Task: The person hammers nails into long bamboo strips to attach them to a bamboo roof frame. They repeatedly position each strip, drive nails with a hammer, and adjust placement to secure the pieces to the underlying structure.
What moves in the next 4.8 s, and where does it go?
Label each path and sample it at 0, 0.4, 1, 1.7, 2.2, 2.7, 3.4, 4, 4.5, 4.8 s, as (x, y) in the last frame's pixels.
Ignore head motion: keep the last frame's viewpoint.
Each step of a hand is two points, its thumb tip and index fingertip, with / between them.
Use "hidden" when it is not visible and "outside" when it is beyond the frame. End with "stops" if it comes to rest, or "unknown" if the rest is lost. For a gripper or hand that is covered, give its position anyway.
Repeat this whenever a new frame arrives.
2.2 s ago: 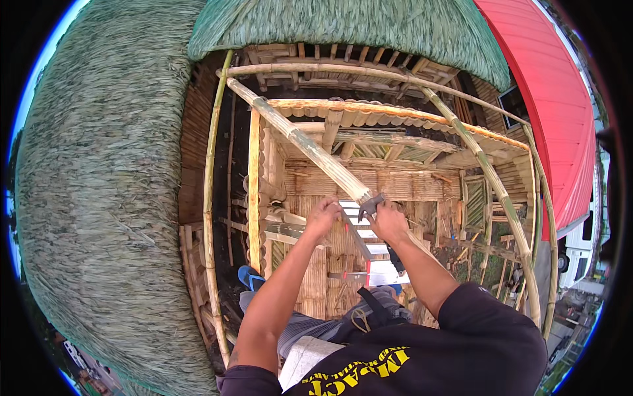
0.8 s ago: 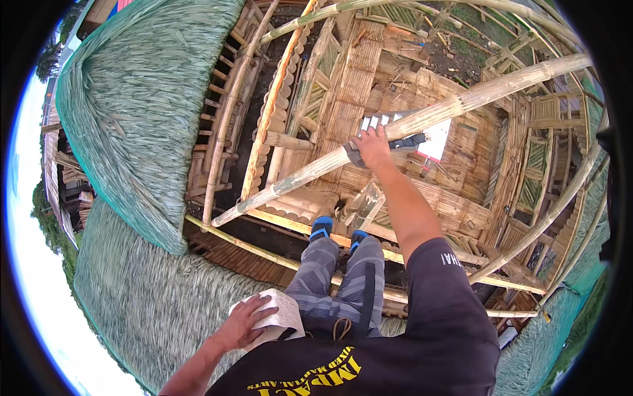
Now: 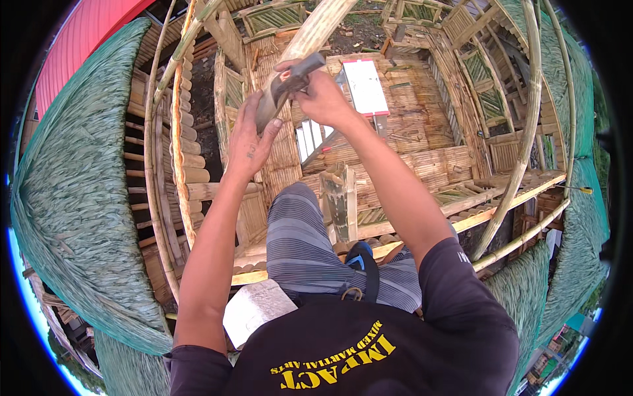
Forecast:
claw hammer with black grip: (295, 84) (335, 178) (364, 186) (368, 135) (350, 200) (320, 42) (321, 186) (320, 127) (268, 152) (216, 174)
long pale split bamboo strip: (337, 203) (337, 203) (337, 203) (337, 188) (339, 86) (292, 52) (220, 89) (245, 133) (215, 168) (235, 164)
left hand: (275, 127)/(252, 95) (279, 120)/(263, 88) (282, 127)/(288, 115) (360, 201)/(346, 185) (348, 48)/(341, 36) (323, 194)/(316, 183) (157, 14)/(174, 9) (61, 128)/(75, 112) (106, 194)/(113, 183) (96, 219)/(105, 208)
right hand: (295, 97)/(285, 85) (330, 180)/(335, 169) (352, 186)/(357, 182) (356, 129)/(368, 120) (346, 177)/(348, 172) outside (308, 178)/(315, 170) (287, 122)/(290, 101) (238, 164)/(229, 142) (190, 187)/(179, 171)

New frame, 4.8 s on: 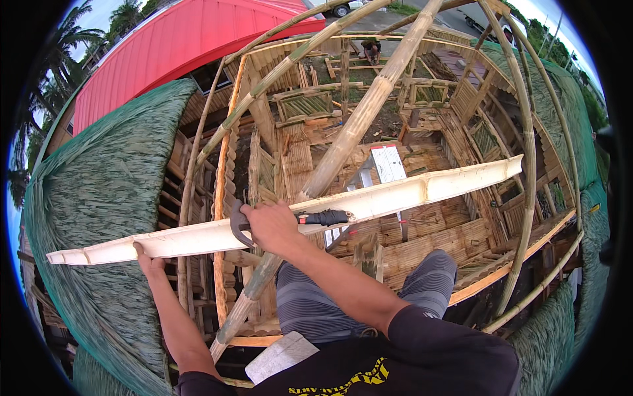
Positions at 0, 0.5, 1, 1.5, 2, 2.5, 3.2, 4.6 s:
claw hammer with black grip: (285, 220) (372, 246) (412, 193) (407, 192) (388, 227) (471, 231) hidden (564, 290)
long pale split bamboo strip: (297, 218) (318, 190) (303, 197) (329, 200) (374, 218) (454, 228) hidden (510, 209)
left hand: (134, 240)/(145, 235) (295, 194)/(301, 188) (273, 213)/(263, 186) (269, 229)/(253, 185) (313, 219)/(296, 190) (307, 212)/(294, 183) (378, 168)/(359, 155) (521, 179)/(559, 162)
right hand: (259, 226)/(250, 212) (409, 196)/(393, 195) (437, 189)/(425, 186) (437, 190)/(423, 186) (423, 208)/(405, 200) (506, 206)/(484, 199) unknown

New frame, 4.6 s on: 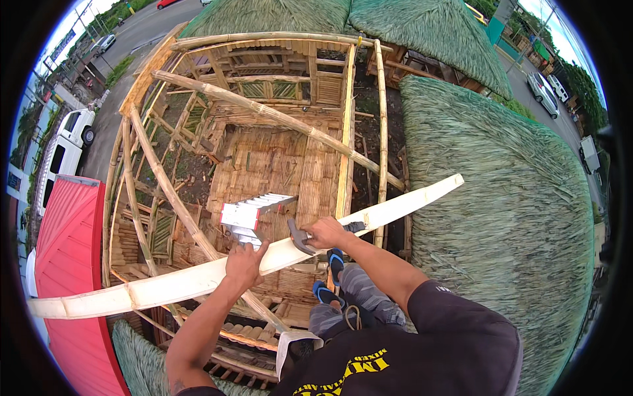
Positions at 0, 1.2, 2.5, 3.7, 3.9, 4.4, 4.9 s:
claw hammer with black grip: (321, 233) (392, 180) (343, 78) (311, 93) (312, 93) (306, 107) (307, 109)
long pale split bamboo strip: (272, 257) (304, 126) (300, 96) (306, 114) (305, 121) (306, 115) (305, 124)
left hand: (260, 281)/(264, 241) (294, 186)/(275, 162) (295, 131)/(279, 118) (308, 132)/(296, 120) stops
right hand: (309, 242)/(303, 231) (391, 181)/(389, 176) (336, 80)/(336, 77) (310, 99)/(303, 99) (312, 100)/(303, 100) (306, 115)/(303, 114) (307, 116)/(301, 115)

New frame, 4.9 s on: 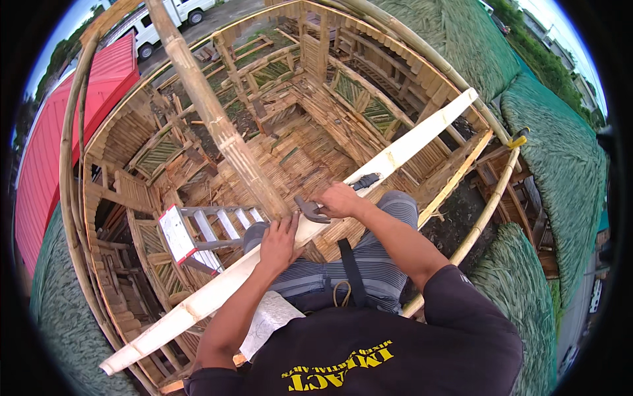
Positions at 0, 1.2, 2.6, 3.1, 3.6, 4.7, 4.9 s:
claw hammer with black grip: (334, 198) (337, 199) (335, 197) (337, 230) (336, 252) (335, 248) (329, 227)
left hand: (301, 249)/(295, 214) (260, 314)/(252, 302) (299, 237)/(294, 232) (296, 241)/(290, 234) (296, 240)/(292, 234) (301, 261)/(284, 229) (302, 260)/(284, 229)
right hand: (321, 211)/(314, 201) (323, 210)/(312, 200) (320, 208)/(313, 200) (338, 236)/(336, 222) (335, 247)/(337, 232) (340, 249)/(342, 233) (335, 237)/(339, 221)

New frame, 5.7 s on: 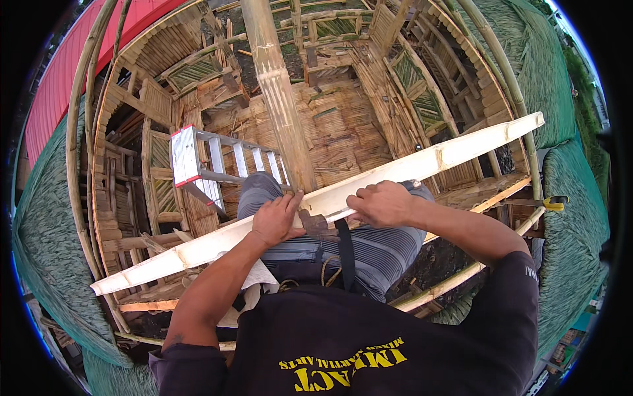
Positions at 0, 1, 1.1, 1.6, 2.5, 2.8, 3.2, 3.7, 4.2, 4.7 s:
claw hammer with black grip: (348, 211) (344, 211) (344, 206) (332, 196) (350, 209) (355, 233) (353, 247) (338, 239) (363, 243) (333, 237)
long pale split bamboo strip: (320, 202) (300, 214) (300, 214) (300, 214) (321, 203) (323, 204) (322, 204) stops
left hand: (306, 231)/(299, 191) (261, 253)/(264, 244) (248, 265)/(253, 263) (239, 280)/(230, 264) (309, 212)/(307, 205) (307, 211)/(307, 204) (310, 214)/(308, 202) (300, 233)/(289, 196) (297, 233)/(289, 198) (297, 237)/(291, 198)
right hand: (356, 224)/(363, 210) (345, 213)/(355, 201) (345, 211)/(355, 199) (330, 203)/(343, 193) (357, 227)/(361, 215) (353, 254)/(358, 240) (340, 261)/(350, 252) (343, 256)/(353, 250) (343, 259)/(353, 253) (334, 257)/(346, 256)

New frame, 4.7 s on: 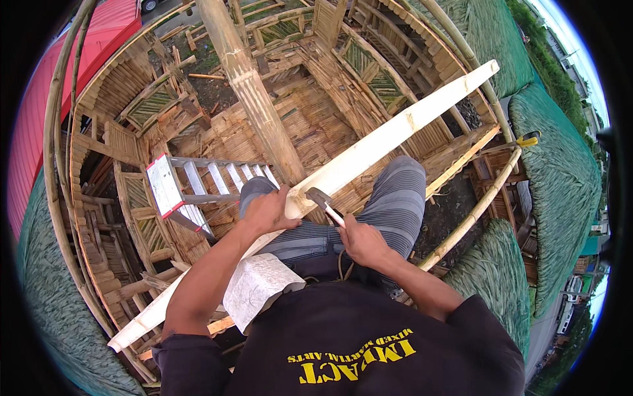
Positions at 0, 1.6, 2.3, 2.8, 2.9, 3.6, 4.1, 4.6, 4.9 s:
claw hammer with black grip: (334, 216) (291, 113) (279, 116) (276, 124) (284, 126) (407, 146) (494, 171) (524, 195) (517, 204)
long pale split bamboo strip: (309, 193) (290, 207) (286, 210) (306, 192) (439, 110) stops
left hand: (299, 228)/(282, 194) (178, 302)/(189, 305) (156, 281)/(173, 282) (184, 278)/(178, 289) (201, 203)/(189, 203) (265, 103)/(254, 61) (324, 43)/(319, 78) (397, 281)/(398, 232) (449, 329)/(436, 250)
right hand: (341, 233)/(351, 230) (273, 116)/(281, 104) (261, 110)/(265, 109) (256, 122)/(265, 119) (269, 119)/(271, 118) (393, 135)/(393, 138) (487, 165)/(484, 175) (521, 191)/(513, 203) (514, 204)/(507, 216)

